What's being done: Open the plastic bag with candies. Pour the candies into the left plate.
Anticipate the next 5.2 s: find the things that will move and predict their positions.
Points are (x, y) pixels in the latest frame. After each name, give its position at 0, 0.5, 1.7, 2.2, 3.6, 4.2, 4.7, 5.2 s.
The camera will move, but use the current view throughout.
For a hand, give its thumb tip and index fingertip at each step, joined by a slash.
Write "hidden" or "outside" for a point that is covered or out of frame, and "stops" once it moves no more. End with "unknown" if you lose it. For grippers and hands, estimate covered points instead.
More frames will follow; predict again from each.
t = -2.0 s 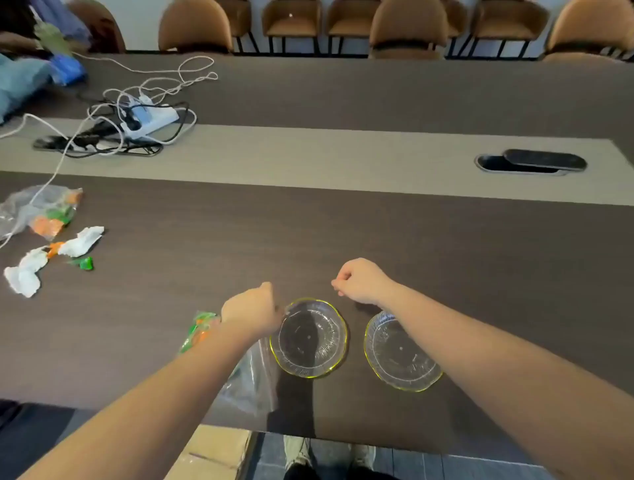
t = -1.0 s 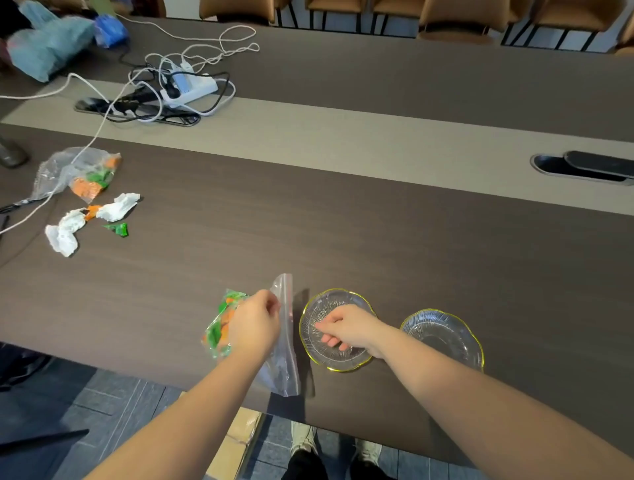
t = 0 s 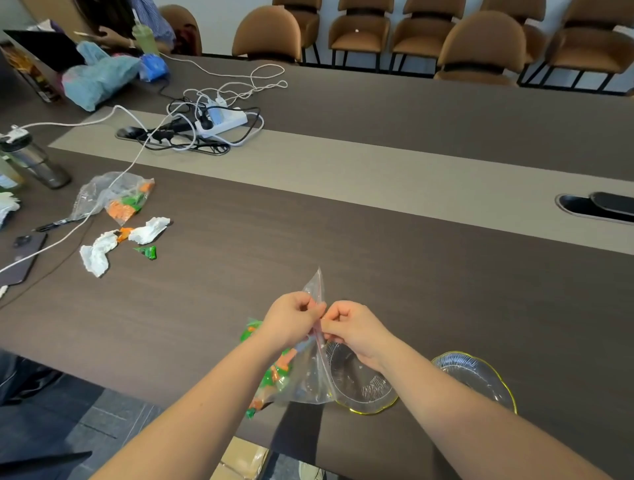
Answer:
clear zip plastic bag: (295, 358) (281, 339) (345, 239) (393, 284) (418, 351) (409, 346) (433, 329) (466, 337)
left hand: (324, 304)/(317, 319) (284, 288)/(276, 299) (293, 198)/(299, 206) (339, 203)/(347, 198) (353, 305)/(354, 319) (342, 347)/(340, 345) (368, 319)/(365, 318) (406, 309)/(402, 307)
right hand: (319, 330)/(326, 328) (344, 307)/(351, 308) (382, 273)/(373, 280) (387, 299)/(366, 302) (443, 306)/(454, 314) (441, 293)/(464, 302) (475, 290)/(490, 298) (506, 308)/(524, 316)

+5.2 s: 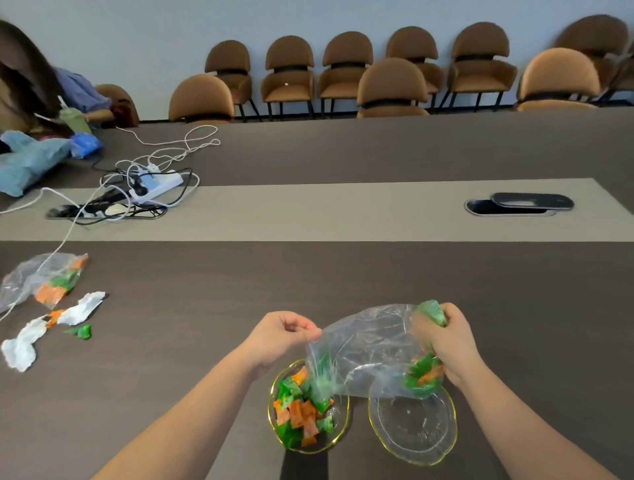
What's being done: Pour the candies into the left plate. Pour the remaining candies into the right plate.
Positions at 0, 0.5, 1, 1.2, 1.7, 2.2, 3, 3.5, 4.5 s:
clear zip plastic bag: (374, 352) (417, 349) (471, 366) (473, 381) (456, 388) (447, 389) (440, 385) (437, 382) (440, 357)
left hand: (323, 337)/(318, 336) (369, 325)/(364, 323) (409, 348)/(405, 344) (407, 373)/(404, 369) (395, 357)/(393, 352) (456, 330)/(453, 323) (433, 323)/(431, 328) (421, 314)/(417, 318) (402, 286)/(397, 293)
right hand: (415, 315)/(429, 319) (460, 317)/(474, 321) (504, 325)/(520, 331) (500, 333)/(522, 338) (458, 338)/(490, 336) (444, 354)/(470, 330) (483, 362)/(492, 363) (484, 366)/(485, 365) (479, 336)/(478, 334)

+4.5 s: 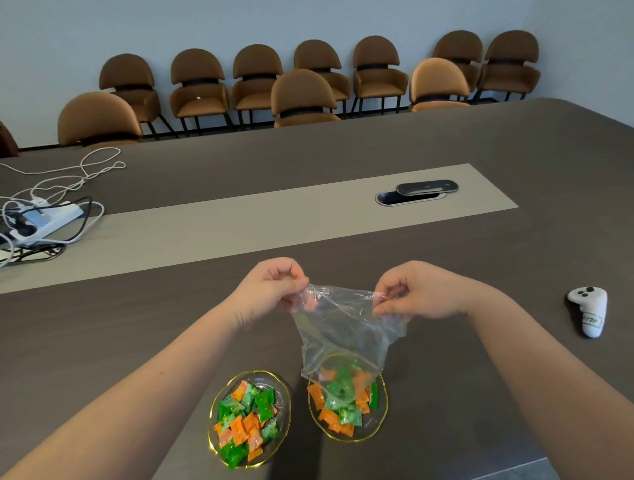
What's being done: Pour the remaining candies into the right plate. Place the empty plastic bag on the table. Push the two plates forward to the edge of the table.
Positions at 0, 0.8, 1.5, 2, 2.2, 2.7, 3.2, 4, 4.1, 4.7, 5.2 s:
clear zip plastic bag: (344, 336) (233, 312) (92, 404) (132, 442) (139, 443) (131, 442) (127, 406) stops
gold-rimmed glass plate: (250, 419) (250, 419) (250, 419) (250, 419) (250, 419) (250, 419) (250, 419) (243, 387) (240, 377) (230, 321) (223, 255)
gold-rimmed glass plate: (348, 399) (348, 399) (348, 399) (348, 399) (348, 399) (348, 399) (348, 399) (346, 391) (341, 382) (311, 314) (289, 253)
left hand: (307, 281)/(302, 288) (186, 295)/(183, 287) (11, 333)/(12, 347) (86, 368)/(78, 373) (94, 372)/(89, 378) (111, 351)/(109, 352) (203, 382)/(213, 381) (204, 379)/(212, 385) (204, 367)/(207, 378) (193, 322)/(202, 328) (197, 264)/(201, 263)
right hand: (375, 311)/(375, 309) (245, 277)/(253, 271) (120, 317)/(123, 318) (164, 345)/(158, 346) (166, 344)/(164, 348) (188, 330)/(194, 331) (292, 330)/(294, 332) (352, 348)/(338, 352) (350, 340)/(336, 345) (331, 285)/(318, 290) (315, 247)/(307, 246)

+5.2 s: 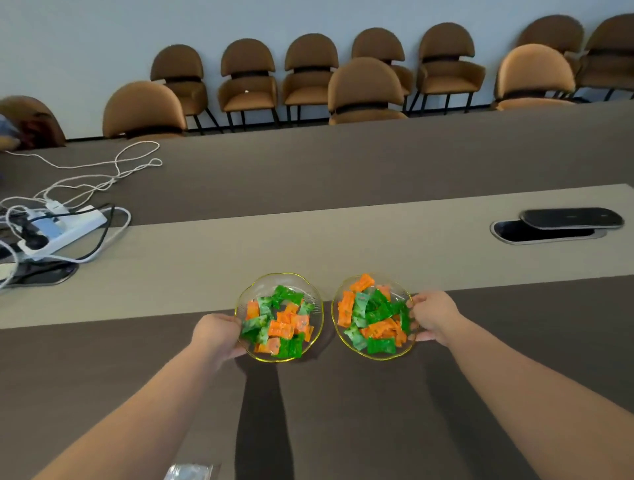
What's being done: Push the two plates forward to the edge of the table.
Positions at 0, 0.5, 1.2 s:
gold-rimmed glass plate: (279, 317) (277, 279) (275, 275)
gold-rimmed glass plate: (375, 317) (370, 271) (372, 265)
left hand: (239, 325)/(245, 325) (251, 295)/(255, 296) (256, 295)/(256, 296)
right hand: (418, 311)/(407, 311) (396, 287)/(394, 280) (406, 279)/(402, 282)

